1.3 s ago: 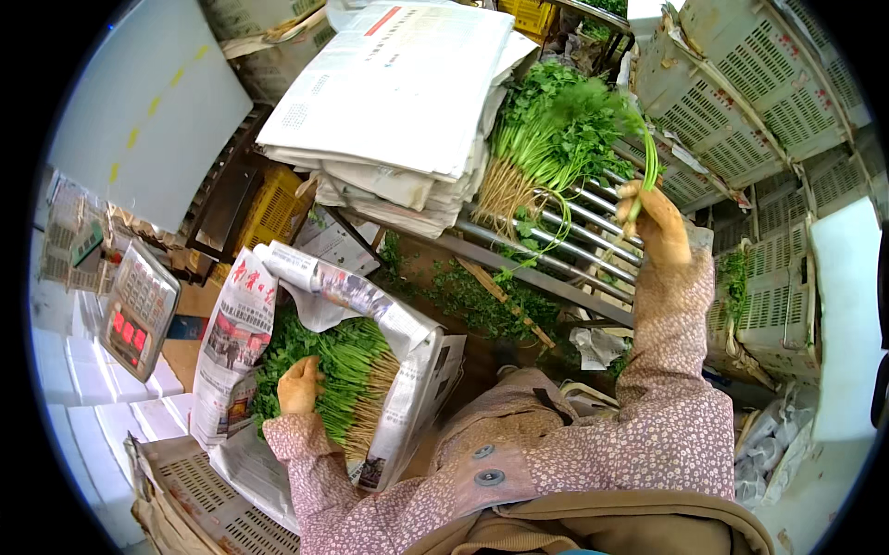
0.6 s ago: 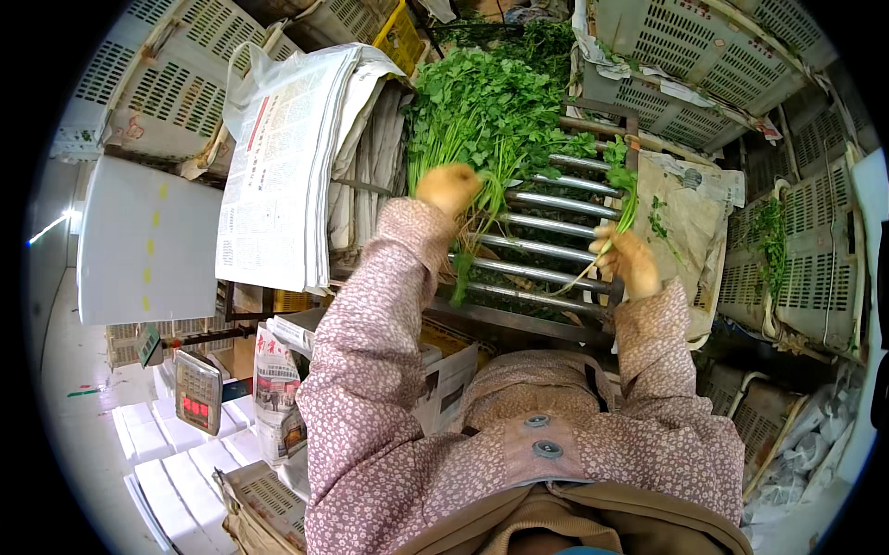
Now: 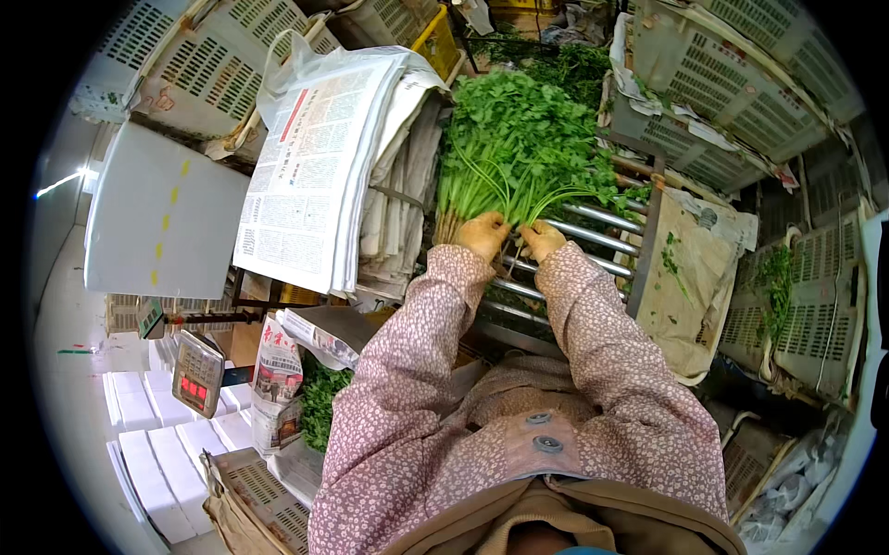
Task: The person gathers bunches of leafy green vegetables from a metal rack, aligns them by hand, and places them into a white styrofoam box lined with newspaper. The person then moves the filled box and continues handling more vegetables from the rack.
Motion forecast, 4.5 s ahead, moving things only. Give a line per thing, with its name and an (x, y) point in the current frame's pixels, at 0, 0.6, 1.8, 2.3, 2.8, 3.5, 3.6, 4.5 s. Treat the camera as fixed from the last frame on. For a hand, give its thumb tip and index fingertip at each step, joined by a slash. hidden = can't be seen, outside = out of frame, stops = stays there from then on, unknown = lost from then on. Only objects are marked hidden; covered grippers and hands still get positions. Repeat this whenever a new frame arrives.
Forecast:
large bunch of cilantro: (511, 155) (517, 170) (514, 164) (524, 205) (627, 402) outside outside outside
left hand: (502, 228)/(497, 222) (473, 225)/(436, 210) (495, 251)/(496, 255) (512, 300)/(515, 306) (557, 405)/(550, 398) (580, 504)/(573, 492) (578, 516)/(572, 504) outside/(547, 548)
right hand: (521, 226)/(522, 230) (508, 243)/(530, 244) (480, 236)/(480, 245) (486, 271)/(482, 278) (575, 467)/(566, 464) outside outside outside

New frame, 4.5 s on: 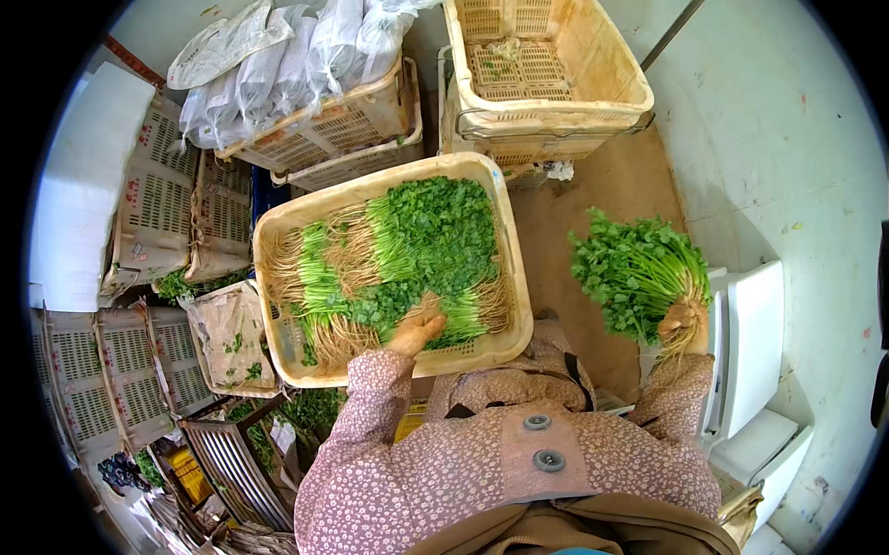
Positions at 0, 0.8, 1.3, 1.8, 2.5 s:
large bunch of cilantro: (646, 282) (689, 210) (677, 163) (661, 117) (627, 96)
left hand: (441, 317)/(441, 310) (475, 203)/(465, 205) (424, 85)/(418, 94) (436, 55)/(453, 70) (431, 65)/(437, 78)
right hand: (696, 299)/(691, 300) (714, 214)/(711, 217) (707, 163)/(704, 164) (674, 111)/(669, 113) (623, 87)/(619, 92)

